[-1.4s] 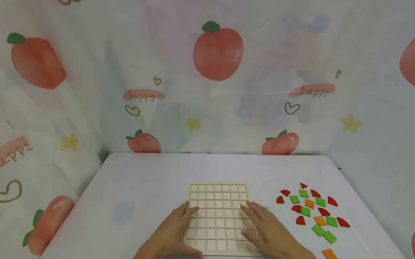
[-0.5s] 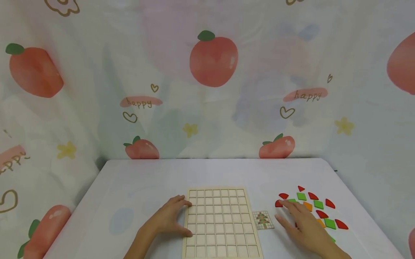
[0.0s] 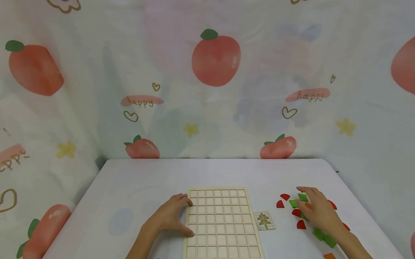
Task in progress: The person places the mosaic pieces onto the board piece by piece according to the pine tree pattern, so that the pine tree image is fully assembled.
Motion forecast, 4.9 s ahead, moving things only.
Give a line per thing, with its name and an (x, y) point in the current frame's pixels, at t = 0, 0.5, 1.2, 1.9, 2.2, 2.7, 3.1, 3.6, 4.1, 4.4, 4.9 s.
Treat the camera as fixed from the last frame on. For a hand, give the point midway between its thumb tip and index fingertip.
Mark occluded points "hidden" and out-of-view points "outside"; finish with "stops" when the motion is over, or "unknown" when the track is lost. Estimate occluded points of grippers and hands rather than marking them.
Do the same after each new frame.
small red triangle tile: (303, 189) (302, 189) (302, 190) (301, 191) (301, 190) (286, 189) (267, 188) (242, 190) (223, 193) (219, 192) (217, 193)
right hand: (302, 195) (308, 191) (306, 192) (306, 192) (305, 192) (291, 190) (272, 190) (248, 192) (229, 194) (225, 192) (223, 192)

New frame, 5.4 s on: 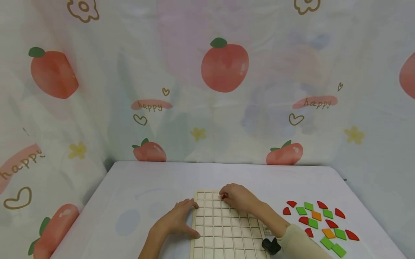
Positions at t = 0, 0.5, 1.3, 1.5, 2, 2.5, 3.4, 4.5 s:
right hand: (230, 197) (242, 196) (267, 208) (272, 208) (290, 210) (304, 211) (307, 210) (299, 209)

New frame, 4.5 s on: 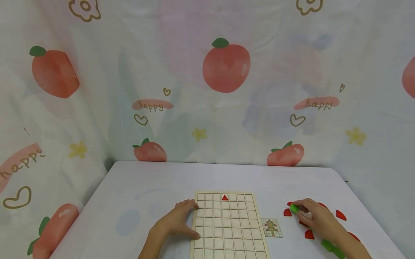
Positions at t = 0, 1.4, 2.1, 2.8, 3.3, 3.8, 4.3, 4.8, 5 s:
green square tile: (294, 209) (244, 208) (228, 207) stops
right hand: (300, 210) (252, 209) (235, 207) (234, 203) (246, 202) (260, 205) (275, 205) (292, 207) (298, 207)

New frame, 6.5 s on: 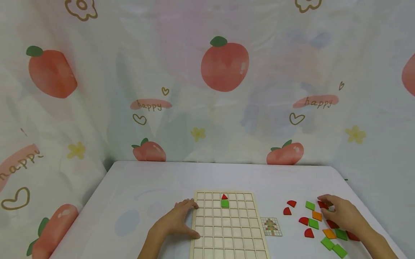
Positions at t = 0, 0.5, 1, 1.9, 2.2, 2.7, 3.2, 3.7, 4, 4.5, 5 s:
red quarter-circle tile: (322, 205) (321, 204) (320, 204) (307, 202) (299, 202) (280, 204) (261, 206) (243, 206) (238, 205) (233, 204) (232, 204)
right hand: (324, 205) (322, 204) (321, 204) (311, 202) (303, 202) (285, 203) (266, 204) (248, 205) (242, 205) (238, 204) (242, 205)

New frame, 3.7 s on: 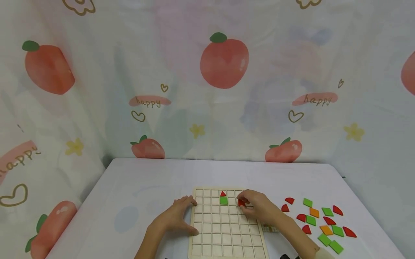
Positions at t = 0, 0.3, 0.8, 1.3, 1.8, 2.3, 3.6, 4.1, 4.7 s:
red quarter-circle tile: (241, 203) (236, 202) (232, 201) stops
right hand: (246, 202) (241, 202) (236, 201) (240, 202) (255, 204) (271, 206) (295, 202) (295, 202) (287, 201)

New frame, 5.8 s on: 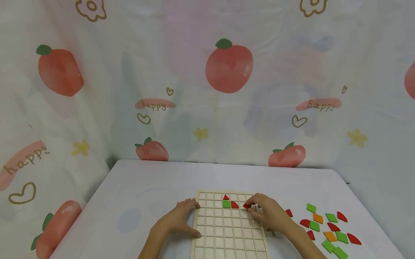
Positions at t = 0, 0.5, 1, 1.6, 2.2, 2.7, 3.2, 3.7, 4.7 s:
red quarter-circle tile: (247, 206) (228, 207) (218, 206) stops
right hand: (254, 207) (236, 207) (226, 206) (228, 208) (245, 212) (260, 211) (274, 212) (291, 213) (321, 219)

